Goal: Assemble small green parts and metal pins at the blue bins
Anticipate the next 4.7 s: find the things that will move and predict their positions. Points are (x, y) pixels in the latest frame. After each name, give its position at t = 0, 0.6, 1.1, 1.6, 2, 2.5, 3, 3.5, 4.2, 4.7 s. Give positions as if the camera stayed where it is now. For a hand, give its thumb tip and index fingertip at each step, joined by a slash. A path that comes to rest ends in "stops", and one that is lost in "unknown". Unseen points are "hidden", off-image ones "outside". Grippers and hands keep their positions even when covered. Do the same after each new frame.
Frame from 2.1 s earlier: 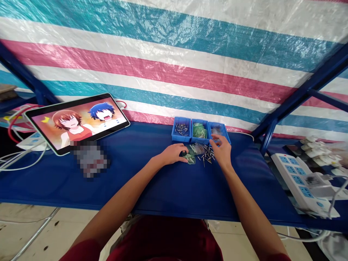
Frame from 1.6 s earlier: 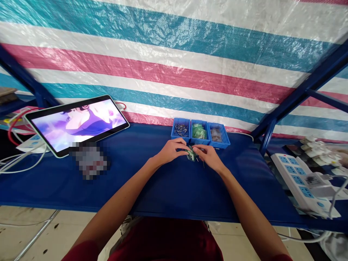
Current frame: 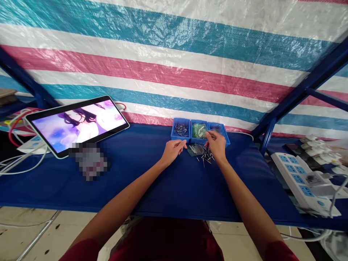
small bag of green parts: (192, 151) (192, 151) (194, 149) (194, 144) (195, 146) (192, 147) (194, 145) (192, 144) (200, 131) (199, 131)
left hand: (187, 140)/(186, 150) (187, 146)/(188, 149) (191, 151)/(192, 152) (193, 146)/(192, 140) (191, 143)/(193, 145) (191, 143)/(189, 143) (188, 142)/(190, 142) (190, 143)/(186, 140) (189, 144)/(188, 146) (189, 146)/(189, 147)
right hand: (205, 132)/(204, 133) (198, 136)/(196, 131) (199, 143)/(196, 141) (195, 146)/(197, 145) (199, 146)/(195, 145) (197, 149)/(191, 145) (193, 152)/(192, 144) (199, 147)/(196, 137) (204, 128)/(201, 125) (201, 137)/(197, 135)

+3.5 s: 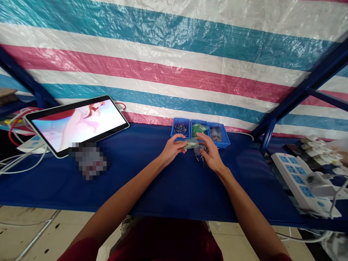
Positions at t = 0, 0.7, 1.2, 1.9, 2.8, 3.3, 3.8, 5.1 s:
small bag of green parts: (192, 144) (200, 131) stops
small clear bag of grey parts: hidden (199, 151) (199, 151) (197, 147) (194, 146) (216, 134) stops
pile of metal pins: (205, 157) (205, 157) (205, 157) (205, 157) (205, 157) (205, 157) (205, 157) (196, 157)
left hand: (190, 143)/(186, 140) (189, 144)/(188, 146) (189, 146)/(189, 147) (193, 148)/(192, 142) (191, 145)/(190, 150) (187, 141)/(186, 151) (192, 155)/(196, 154) (197, 166)/(200, 149)
right hand: (199, 147)/(196, 137) (204, 128)/(201, 125) (201, 137)/(198, 135) (196, 143)/(200, 145) (197, 149)/(191, 144) (217, 135)/(218, 134) (206, 158)/(203, 157) (198, 159)/(200, 155)

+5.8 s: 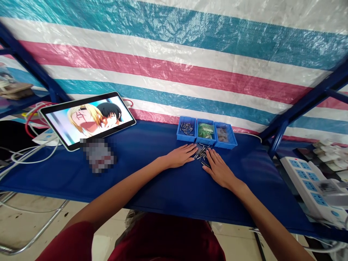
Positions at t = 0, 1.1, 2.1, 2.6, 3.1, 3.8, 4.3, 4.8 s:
left hand: (194, 159)/(198, 149) (193, 155)/(191, 153) (196, 142)/(196, 146) (199, 144)/(198, 145) (199, 143)/(195, 144) (200, 146)/(198, 143) (201, 146)/(200, 146) (188, 138)/(189, 138)
right hand: (202, 166)/(204, 151) (209, 155)/(209, 158) (199, 146)/(198, 145) (202, 144)/(200, 147) (203, 143)/(200, 148) (200, 147)/(198, 148) (201, 144)/(200, 148) (203, 158)/(203, 157)

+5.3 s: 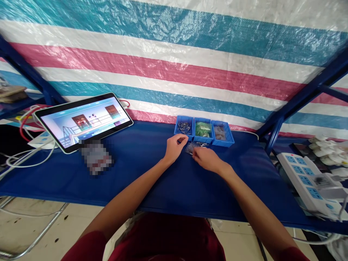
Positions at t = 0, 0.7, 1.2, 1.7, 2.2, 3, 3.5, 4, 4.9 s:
small clear bag of grey parts: (191, 148) (191, 148) (191, 148) (191, 148) (191, 148) (194, 146) (197, 140) (198, 141) (220, 132)
single metal pin: (196, 157) (198, 142) (198, 141) (191, 134) hidden hidden hidden hidden hidden
left hand: (187, 138)/(189, 140) (197, 145)/(196, 142) (194, 142)/(194, 143) (190, 135)/(193, 134) (188, 133)/(191, 131) (190, 147)/(188, 148) (196, 142)/(195, 137) (196, 142)/(198, 141) (189, 153)/(187, 154)
right hand: (195, 155)/(194, 157) (201, 140)/(202, 145) (205, 135)/(201, 144) (205, 137)/(202, 144) (202, 142)/(201, 145) (201, 144)/(199, 148) (199, 141)/(199, 143) (201, 142)/(199, 143) (217, 134)/(216, 131)

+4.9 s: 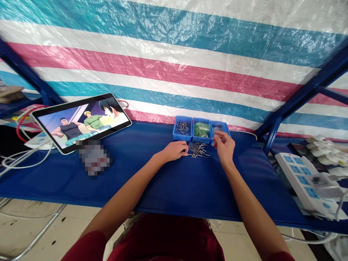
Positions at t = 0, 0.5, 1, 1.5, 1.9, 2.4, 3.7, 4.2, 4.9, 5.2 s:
left hand: (187, 154)/(186, 154) (195, 145)/(194, 144) (193, 142)/(195, 144) (195, 144)/(194, 143) (195, 144)/(191, 146) (193, 142)/(194, 143) (187, 129)/(189, 126) (194, 158)/(190, 155) (189, 152)/(188, 153) (190, 150)/(192, 150)
right hand: (215, 135)/(214, 132) (198, 143)/(196, 145) (202, 140)/(198, 141) (200, 143)/(197, 142) (196, 146)/(195, 148) (200, 141)/(197, 143) (200, 142)/(199, 146) (199, 152)/(200, 154) (197, 148)/(197, 148) (197, 146)/(195, 147)

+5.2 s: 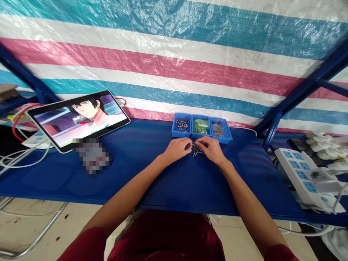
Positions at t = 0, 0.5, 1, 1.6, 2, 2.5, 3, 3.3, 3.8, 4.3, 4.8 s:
left hand: (190, 146)/(191, 146) (196, 136)/(195, 136) (194, 139)/(194, 138) (196, 141)/(194, 140) (192, 141)/(194, 141) (195, 141)/(194, 138) (187, 127)/(192, 123) (190, 136)/(194, 136) (189, 144)/(191, 147) (193, 140)/(193, 139) (193, 140)/(192, 142)
right hand: (196, 142)/(194, 144) (200, 136)/(200, 141) (203, 135)/(200, 139) (195, 141)/(195, 143) (201, 136)/(199, 139) (195, 141)/(196, 146) (202, 136)/(199, 140) (203, 139)/(201, 142) (202, 139)/(200, 143) (197, 141)/(197, 145) (199, 142)/(193, 140)

